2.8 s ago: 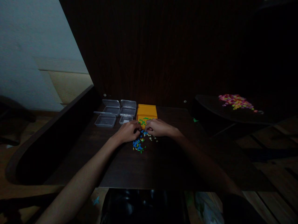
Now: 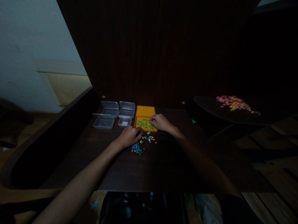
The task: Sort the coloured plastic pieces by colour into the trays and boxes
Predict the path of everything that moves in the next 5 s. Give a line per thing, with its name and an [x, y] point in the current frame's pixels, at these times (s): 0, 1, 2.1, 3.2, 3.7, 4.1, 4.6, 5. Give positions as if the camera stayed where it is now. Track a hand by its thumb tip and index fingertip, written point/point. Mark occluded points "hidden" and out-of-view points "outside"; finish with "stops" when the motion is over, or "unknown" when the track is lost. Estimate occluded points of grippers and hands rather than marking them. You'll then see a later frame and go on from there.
left hand: [141, 134]/[142, 134] [140, 136]/[142, 138] [139, 126]/[142, 127] [136, 146]/[138, 146] [138, 142]/[142, 141] [134, 140]/[137, 141] [138, 148]/[140, 148] [139, 149]/[142, 149]
right hand: [151, 122]/[150, 123] [151, 125]/[148, 127] [146, 144]/[140, 140] [149, 148]/[146, 145] [150, 149]/[145, 146] [153, 147]/[145, 146] [152, 149]/[150, 148] [152, 150]/[150, 149]

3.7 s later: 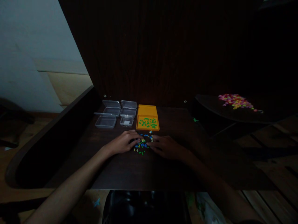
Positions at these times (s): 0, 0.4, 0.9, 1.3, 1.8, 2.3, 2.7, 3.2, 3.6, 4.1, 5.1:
small green plastic piece: hidden hidden hidden hidden [152, 144] [158, 128] [157, 125] hidden hidden hidden hidden
left hand: [140, 141]/[144, 140] [137, 139]/[139, 140] [140, 147]/[142, 147] [141, 148]/[144, 148] [140, 147]/[143, 149] [147, 150]/[151, 150] [147, 150]/[150, 151] [144, 148]/[147, 149] [139, 153]/[142, 153] stops
right hand: [152, 148]/[147, 145] [155, 146]/[147, 145] [154, 148]/[152, 147] [154, 149]/[153, 148] [154, 148]/[153, 148] [158, 129]/[158, 130] [159, 127]/[157, 127] [153, 150]/[149, 150] [151, 152]/[147, 151] [152, 151]/[149, 150] [153, 147]/[148, 147]

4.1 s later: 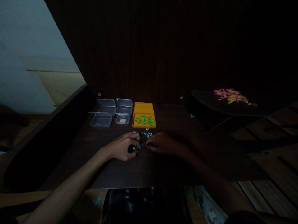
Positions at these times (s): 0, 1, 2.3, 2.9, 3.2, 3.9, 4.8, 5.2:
small green plastic piece: hidden [139, 150] [138, 131] [139, 129] [142, 134] [155, 124] hidden hidden
small green plastic piece: hidden hidden hidden hidden hidden hidden [143, 147] [146, 142]
left hand: [136, 152]/[140, 152] [134, 151]/[138, 152] [137, 132]/[137, 134] [140, 131]/[137, 133] [143, 136]/[140, 138] [140, 148]/[143, 149] [134, 150]/[136, 150] [140, 152]/[137, 150]
right hand: [149, 148]/[146, 148] [150, 144]/[145, 144] [152, 128]/[152, 129] [145, 134]/[142, 128] [143, 136]/[140, 136] [156, 125]/[153, 125] [144, 151]/[144, 151] [147, 143]/[147, 143]

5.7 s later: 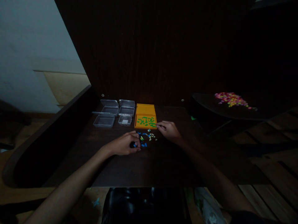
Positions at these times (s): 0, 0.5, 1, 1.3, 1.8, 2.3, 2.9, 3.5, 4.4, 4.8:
small green plastic piece: hidden hidden hidden [140, 147] [142, 144] [151, 125] hidden hidden hidden hidden
left hand: [140, 149]/[140, 150] [140, 138]/[139, 139] [136, 129]/[135, 130] [136, 127]/[138, 127] [134, 128]/[138, 126] [135, 136]/[137, 136] [134, 143]/[137, 141] [136, 144]/[141, 143] [137, 142]/[138, 142] [137, 141]/[138, 143]
right hand: [158, 126]/[155, 126] [145, 141]/[142, 140] [141, 149]/[141, 148] [142, 149]/[141, 148] [142, 145]/[143, 145] [152, 125]/[151, 126] [152, 129]/[147, 129] [145, 141]/[144, 141] [146, 143]/[146, 143] [145, 144]/[146, 144]

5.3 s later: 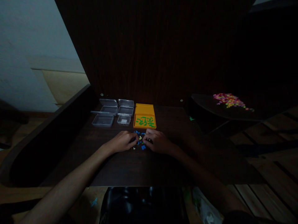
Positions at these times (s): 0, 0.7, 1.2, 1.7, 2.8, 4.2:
left hand: [137, 141]/[137, 143] [136, 131]/[136, 131] [136, 130]/[135, 132] [138, 133]/[139, 134] [129, 129]/[133, 127] [131, 140]/[135, 141]
right hand: [145, 142]/[144, 143] [146, 138]/[146, 139] [157, 119]/[155, 122] [142, 136]/[142, 137] [157, 122]/[155, 122] [153, 135]/[147, 131]

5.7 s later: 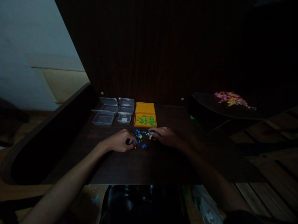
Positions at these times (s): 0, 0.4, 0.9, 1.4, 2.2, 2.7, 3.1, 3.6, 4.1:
small green plastic piece: hidden hidden hidden [136, 146] [140, 133] [142, 135] [157, 123] [155, 122] hidden
left hand: [133, 145]/[138, 147] [133, 145]/[137, 147] [133, 144]/[136, 146] [134, 144]/[135, 147] [141, 134]/[139, 136] [144, 136]/[141, 138] [138, 131]/[138, 129] [135, 129]/[136, 127] [133, 129]/[135, 126]
right hand: [151, 133]/[148, 131] [153, 130]/[149, 130] [153, 130]/[149, 131] [154, 130]/[149, 130] [145, 138]/[142, 134] [144, 138]/[141, 137] [158, 122]/[158, 126] [157, 123]/[152, 123] [153, 125]/[152, 125]

